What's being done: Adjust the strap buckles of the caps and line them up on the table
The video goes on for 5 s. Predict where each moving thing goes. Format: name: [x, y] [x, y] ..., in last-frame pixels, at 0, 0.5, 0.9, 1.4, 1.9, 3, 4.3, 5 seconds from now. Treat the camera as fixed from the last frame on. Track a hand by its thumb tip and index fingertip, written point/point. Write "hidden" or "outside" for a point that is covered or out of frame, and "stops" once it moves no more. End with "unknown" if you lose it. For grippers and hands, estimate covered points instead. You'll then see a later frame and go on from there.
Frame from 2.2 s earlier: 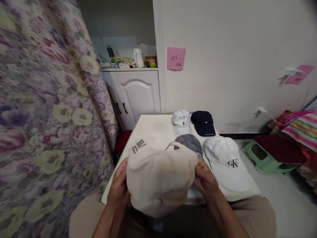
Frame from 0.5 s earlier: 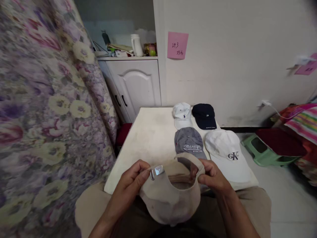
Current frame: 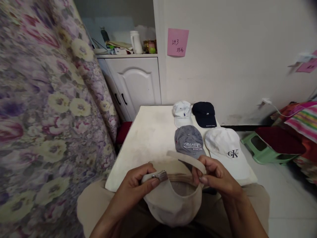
beige baseball cap: [173, 197] [176, 199] [177, 201] [176, 203] [176, 202] [165, 205] [167, 206] [168, 204]
left hand: [159, 179]/[156, 185] [161, 177]/[163, 180] [165, 177]/[165, 180] [168, 178]/[166, 182] [165, 176]/[163, 184] [150, 183]/[155, 190] [161, 181]/[160, 188] [165, 180]/[162, 186]
right hand: [201, 181]/[199, 177] [191, 175]/[190, 175] [172, 185]/[174, 175] [169, 181]/[170, 174] [183, 158]/[176, 164] [161, 184]/[167, 195] [168, 184]/[175, 194] [169, 183]/[177, 191]

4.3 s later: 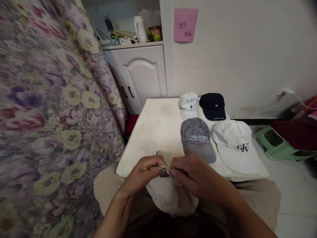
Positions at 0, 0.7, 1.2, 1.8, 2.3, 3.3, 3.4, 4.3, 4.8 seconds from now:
left hand: [166, 169]/[165, 176] [169, 169]/[166, 174] [171, 169]/[167, 175] [171, 172]/[169, 178] [174, 170]/[167, 177] [172, 165]/[169, 173] [173, 165]/[169, 174] [174, 168]/[167, 176] [177, 171]/[168, 179]
right hand: [172, 172]/[179, 181] [174, 171]/[181, 180] [175, 172]/[184, 180] [176, 174]/[183, 180] [175, 170]/[179, 171] [179, 166]/[178, 166] [180, 168]/[179, 166] [179, 168]/[180, 172] [181, 173]/[182, 176]

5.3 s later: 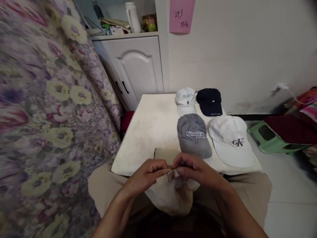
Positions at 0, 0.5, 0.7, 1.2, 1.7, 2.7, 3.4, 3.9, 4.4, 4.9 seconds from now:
left hand: [172, 169]/[162, 179] [172, 169]/[163, 179] [171, 168]/[162, 178] [172, 169]/[162, 177] [173, 170]/[159, 176] [174, 170]/[165, 180] [173, 169]/[159, 177] [174, 172]/[167, 182] [175, 170]/[170, 179] [171, 171]/[168, 179]
right hand: [176, 171]/[175, 170] [176, 172]/[176, 170] [178, 169]/[176, 168] [177, 174]/[178, 170] [176, 173]/[175, 171] [170, 180]/[175, 172] [177, 171]/[175, 168] [174, 172]/[176, 169] [174, 179]/[178, 177] [177, 174]/[180, 173]

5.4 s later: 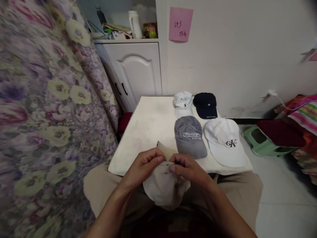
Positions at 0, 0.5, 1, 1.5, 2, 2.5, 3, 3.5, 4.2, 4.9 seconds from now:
left hand: [165, 157]/[163, 163] [161, 177]/[161, 166] [162, 169]/[156, 166] [164, 169]/[165, 165] [161, 173]/[162, 170] [165, 171]/[161, 172] [166, 170]/[166, 171] [165, 169]/[162, 174] [165, 168]/[161, 171] [165, 166]/[165, 167]
right hand: [169, 170]/[172, 171] [170, 165]/[169, 159] [172, 164]/[171, 157] [169, 163]/[168, 158] [171, 161]/[165, 159] [170, 165]/[163, 161] [168, 167]/[161, 164] [166, 167]/[165, 167] [168, 162]/[172, 163] [169, 164]/[172, 164]

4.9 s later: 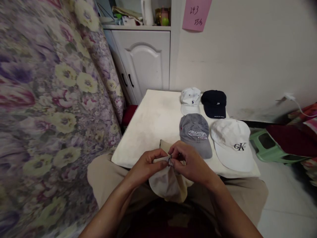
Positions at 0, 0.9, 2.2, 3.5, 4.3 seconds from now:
beige baseball cap: [168, 180] [168, 180] [169, 179] [167, 175] [170, 172]
left hand: [170, 163]/[169, 164] [170, 160]/[168, 164] [168, 158]/[165, 162] [167, 151]/[164, 155] [165, 145]/[166, 144]
right hand: [174, 161]/[177, 162] [172, 162]/[174, 167] [169, 161]/[169, 158] [170, 157]/[170, 153] [173, 153]/[171, 147]

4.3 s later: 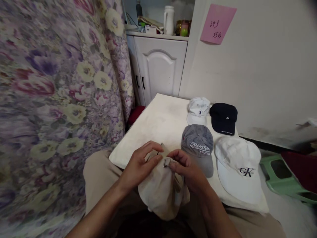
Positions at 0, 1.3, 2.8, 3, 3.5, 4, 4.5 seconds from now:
beige baseball cap: [162, 187] [153, 193] [159, 194] [159, 194] [163, 195] stops
left hand: [163, 155]/[164, 154] [154, 175]/[152, 172] [163, 173]/[162, 171] [163, 169]/[162, 169] [160, 177]/[164, 169] [163, 174]/[167, 169] [164, 173]/[163, 172]
right hand: [169, 165]/[169, 158] [156, 173]/[157, 166] [164, 177]/[164, 172] [166, 177]/[164, 172] [165, 174]/[166, 168] [170, 173]/[167, 167] [171, 174]/[166, 169]

